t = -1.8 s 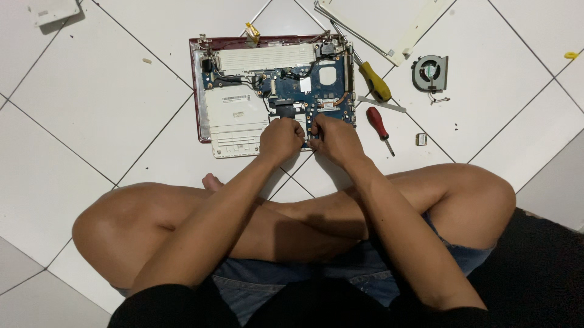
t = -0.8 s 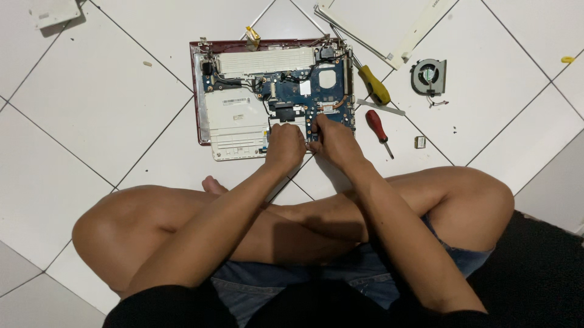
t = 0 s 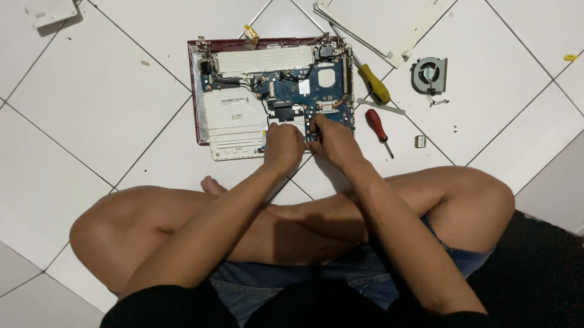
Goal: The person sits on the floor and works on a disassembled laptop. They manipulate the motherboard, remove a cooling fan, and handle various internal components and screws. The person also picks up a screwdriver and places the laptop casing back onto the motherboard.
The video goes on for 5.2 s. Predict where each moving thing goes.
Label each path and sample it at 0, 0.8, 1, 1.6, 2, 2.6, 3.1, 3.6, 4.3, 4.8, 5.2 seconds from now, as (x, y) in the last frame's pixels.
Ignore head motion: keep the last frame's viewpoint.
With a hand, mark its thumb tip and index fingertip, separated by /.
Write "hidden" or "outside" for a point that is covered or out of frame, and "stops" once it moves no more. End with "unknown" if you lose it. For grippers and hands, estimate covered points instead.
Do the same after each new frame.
left hand: (301, 141)/(300, 145) (279, 125)/(280, 120) (277, 125)/(280, 118) (282, 125)/(286, 117) (286, 128)/(294, 120) (285, 128)/(287, 119) (277, 129)/(282, 120) (282, 132)/(288, 121) (276, 125)/(275, 130) (281, 132)/(284, 135) (288, 135)/(292, 136)
right hand: (311, 146)/(314, 131) (319, 146)/(317, 131) (323, 138)/(320, 128) (321, 133)/(316, 124) (320, 134)/(316, 124) (311, 129)/(306, 123) (294, 142)/(290, 134) (298, 139)/(293, 133) (304, 143)/(301, 138) (305, 139)/(301, 138) (305, 138)/(302, 137)

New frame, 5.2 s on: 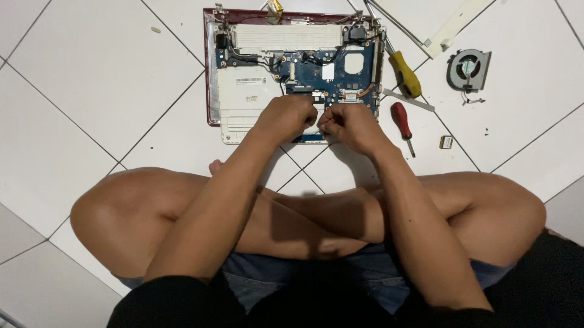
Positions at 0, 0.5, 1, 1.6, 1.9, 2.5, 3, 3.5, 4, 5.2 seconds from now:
open laptop chassis with blue motherboard: (299, 81) (299, 81) (299, 81) (299, 81) (299, 81) (295, 94) stops
left hand: (306, 123)/(310, 124) (303, 119)/(306, 121) (280, 77)/(278, 56) (276, 83)/(269, 70) (262, 73)/(259, 60) (228, 77)/(207, 72) (225, 76)/(206, 74) (228, 77)/(207, 73) (226, 78)/(207, 71) (234, 79)/(209, 70)
right hand: (323, 128)/(320, 126) (325, 125)/(324, 124) (334, 113)/(334, 100) (342, 122)/(340, 95) (378, 112)/(381, 95) (358, 113)/(373, 112) (361, 118)/(365, 119) (365, 115)/(369, 114) (368, 111)/(369, 110) (356, 117)/(369, 109)

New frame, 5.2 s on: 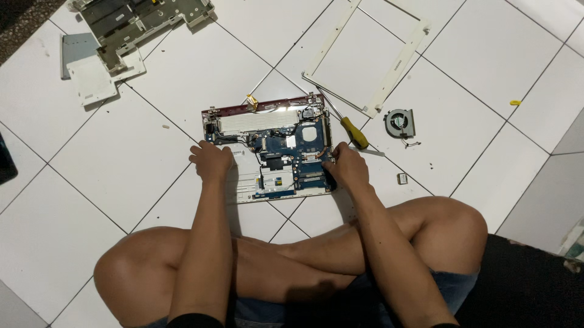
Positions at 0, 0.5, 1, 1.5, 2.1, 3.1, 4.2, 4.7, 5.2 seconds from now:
open laptop chassis with blue motherboard: (270, 153) (270, 154) (270, 154) (269, 152) (268, 153) (265, 143) (207, 225) stops
white laptop bottom casing: (139, 22) (139, 22) (139, 22) (139, 22) (139, 22) (146, 17) (282, 165) (289, 162) (285, 136)
left hand: (225, 150)/(204, 147) (225, 150)/(205, 146) (225, 151)/(206, 147) (225, 151)/(207, 147) (217, 144)/(201, 146) (204, 46)/(205, 38) (221, 64)/(235, 70) (279, 76)/(282, 53) (219, 127)/(201, 129)
right hand: (325, 165)/(335, 158) (322, 166)/(334, 158) (322, 167)/(334, 157) (323, 165)/(335, 157) (324, 166)/(335, 158) (324, 167)/(337, 161) (399, 179)/(422, 116) (375, 142)/(368, 135) (369, 139)/(360, 144)

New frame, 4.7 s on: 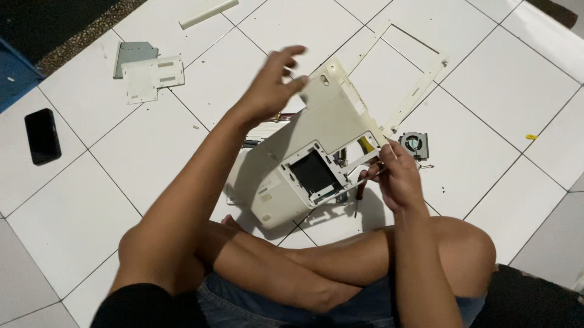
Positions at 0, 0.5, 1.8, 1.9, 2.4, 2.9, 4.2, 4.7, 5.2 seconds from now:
white laptop bottom casing: (306, 150) (304, 134) (285, 163) stops
left hand: (304, 80)/(308, 62) (245, 125)/(228, 127) (228, 165)/(228, 164) (230, 164)/(224, 151) (234, 165)/(225, 143) (237, 169)/(228, 145) (239, 136)/(228, 139) (240, 132)/(227, 142) (235, 132)/(230, 138)
right hand: (383, 146)/(379, 142) (380, 149)/(371, 153) (341, 190)/(351, 178) (339, 191)/(348, 171) (342, 191)/(348, 165) (344, 193)/(349, 168) (331, 170)/(349, 163) (329, 170)/(349, 164) (339, 154)/(338, 158)

